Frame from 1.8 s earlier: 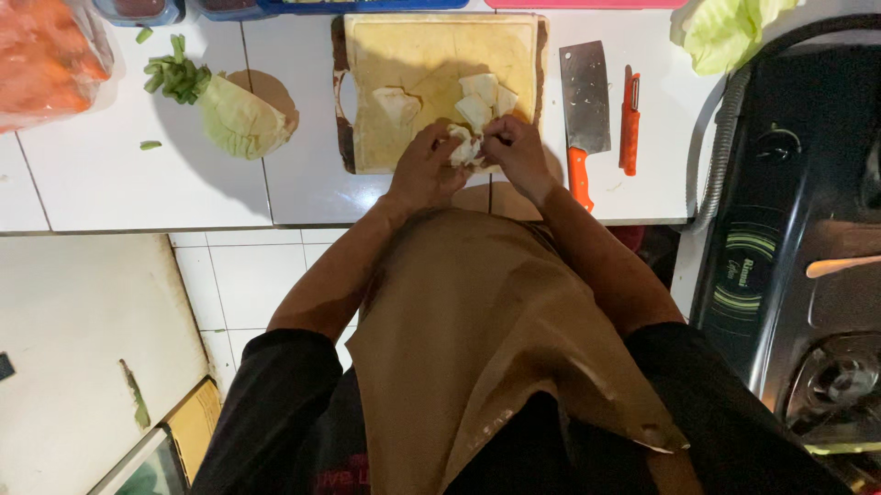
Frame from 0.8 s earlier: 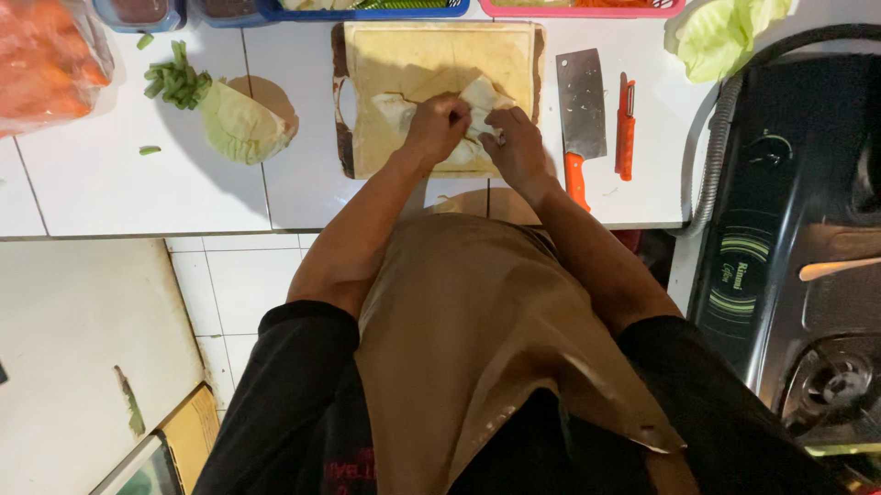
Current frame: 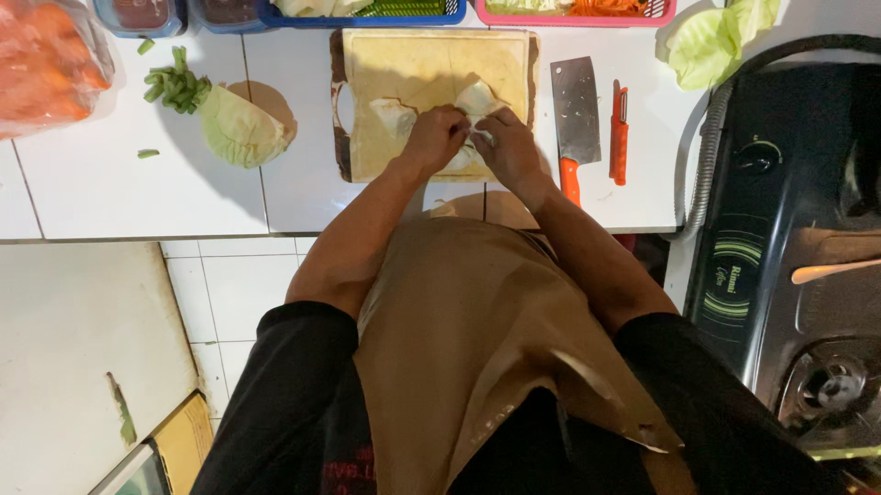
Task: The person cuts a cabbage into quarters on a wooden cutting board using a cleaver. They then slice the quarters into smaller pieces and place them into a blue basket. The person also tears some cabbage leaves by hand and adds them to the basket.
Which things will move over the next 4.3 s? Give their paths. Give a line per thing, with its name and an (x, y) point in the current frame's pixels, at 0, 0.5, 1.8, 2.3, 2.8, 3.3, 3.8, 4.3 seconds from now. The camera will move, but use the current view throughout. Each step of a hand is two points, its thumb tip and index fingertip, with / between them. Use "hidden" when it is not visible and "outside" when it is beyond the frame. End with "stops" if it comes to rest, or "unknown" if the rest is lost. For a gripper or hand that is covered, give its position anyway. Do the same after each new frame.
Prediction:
bunch of cut cabbage pieces: (478, 103) (478, 103) (478, 103) (478, 103) (478, 103) (477, 113) (473, 117) (450, 77)
pale cabbage core scrap: (479, 135) (471, 126) (611, 200) hidden hidden hidden hidden hidden
left hand: (466, 132)/(465, 128) (466, 133)/(465, 124) (455, 163)/(453, 141) (454, 224)/(455, 189) (465, 188)/(459, 155) (458, 169)/(448, 93) (464, 151)/(462, 78) (443, 112)/(433, 36)
right hand: (474, 136)/(478, 127) (482, 128)/(481, 125) (629, 202)/(625, 203) (639, 261)/(633, 257) (523, 176)/(536, 149) (491, 139)/(492, 67) (475, 145)/(477, 77) (442, 100)/(441, 31)

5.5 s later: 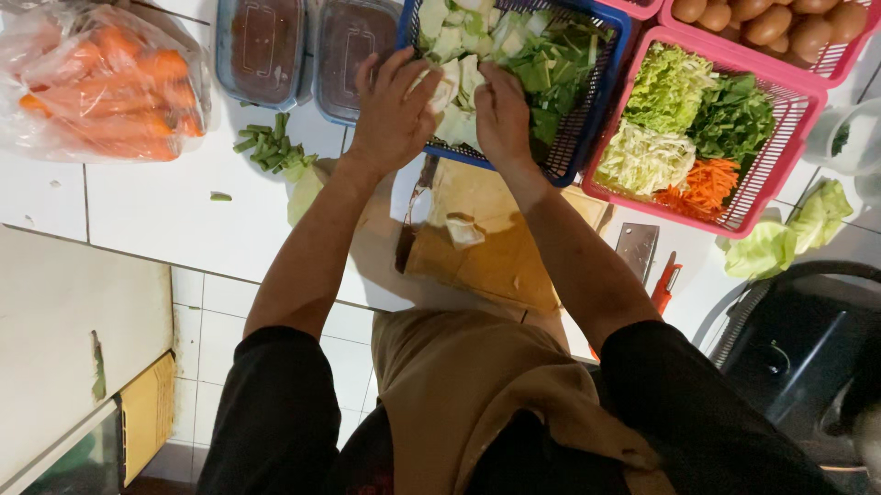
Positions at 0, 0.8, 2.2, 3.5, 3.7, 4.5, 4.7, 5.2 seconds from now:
bunch of cut cabbage pieces: (458, 96) (455, 102) (434, 247) stops
small pale cabbage chunk: (464, 231) (464, 231) (461, 247) (506, 311) (510, 310) (508, 293) (506, 291) (490, 282)
left hand: (430, 109)/(438, 72) (447, 126)/(440, 74) (461, 277)/(455, 239) (505, 381)/(518, 304) (506, 376)/(521, 309) (496, 345)/(504, 320) (492, 340)/(504, 321) (484, 331)/(486, 313)
right hand: (484, 88)/(486, 63) (460, 105)/(471, 72) (464, 278)/(465, 249) (526, 354)/(525, 320) (517, 357)/(523, 322) (510, 341)/(523, 307) (511, 330)/(515, 295) (503, 311)/(504, 284)

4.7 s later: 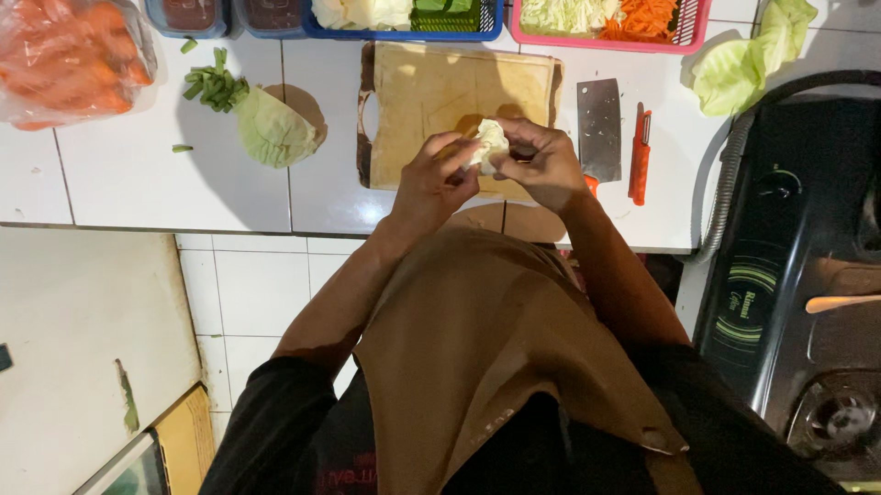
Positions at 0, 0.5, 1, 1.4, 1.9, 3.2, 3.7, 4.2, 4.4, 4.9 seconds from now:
cleaver with orange handle: (599, 142) (599, 142) (599, 142) (599, 142) (599, 142) (599, 142) (599, 142) (599, 142) (592, 130) (521, 154)
small pale cabbage chunk: (489, 144) (472, 143) (468, 143) (471, 137) (468, 138) (487, 136) stops
left hand: (476, 171)/(479, 139) (469, 168)/(460, 139) (472, 167)/(462, 140) (470, 156)/(456, 140) (457, 150)/(452, 133) (429, 152)/(424, 137) (467, 167)/(472, 149) (488, 154)/(473, 122) (488, 138)/(478, 125) (495, 142)/(485, 132)
right hand: (494, 158)/(488, 121) (482, 143)/(477, 118) (479, 144)/(475, 117) (483, 136)/(481, 115) (476, 134)/(480, 119) (501, 127)/(492, 110) (502, 124)/(495, 112) (523, 134)/(532, 120) (567, 175)/(592, 147) (538, 197)/(547, 198)

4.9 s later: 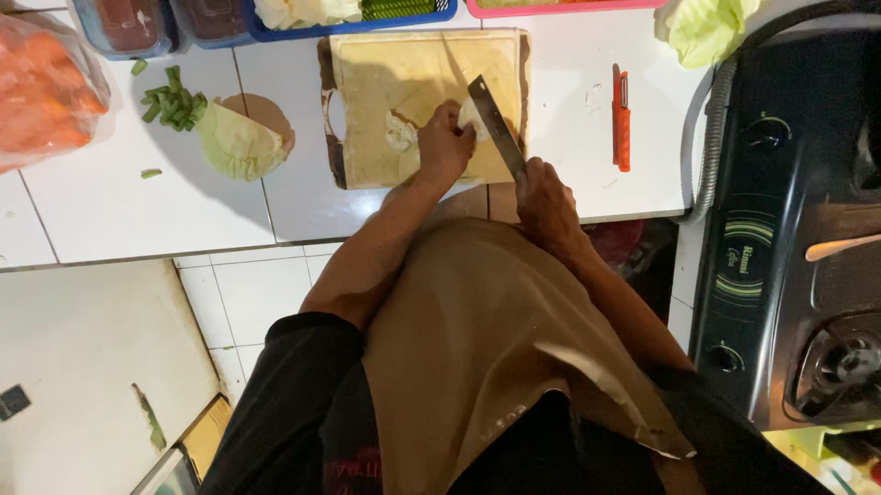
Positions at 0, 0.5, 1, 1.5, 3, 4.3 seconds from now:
cleaver with orange handle: (501, 135) (495, 134) (481, 124) (557, 85) (583, 93) (583, 93)
small pale cabbage chunk: (472, 118) (470, 125) (458, 125) (431, 118) outside hidden
left hand: (473, 124)/(463, 115) (474, 134)/(463, 120) (454, 138)/(447, 126) (429, 125)/(425, 120) outside (403, 193)/(379, 168)
right hand: (523, 177)/(532, 177) (513, 179)/(521, 174) (508, 161)/(513, 149) (548, 139)/(557, 110) outside outside

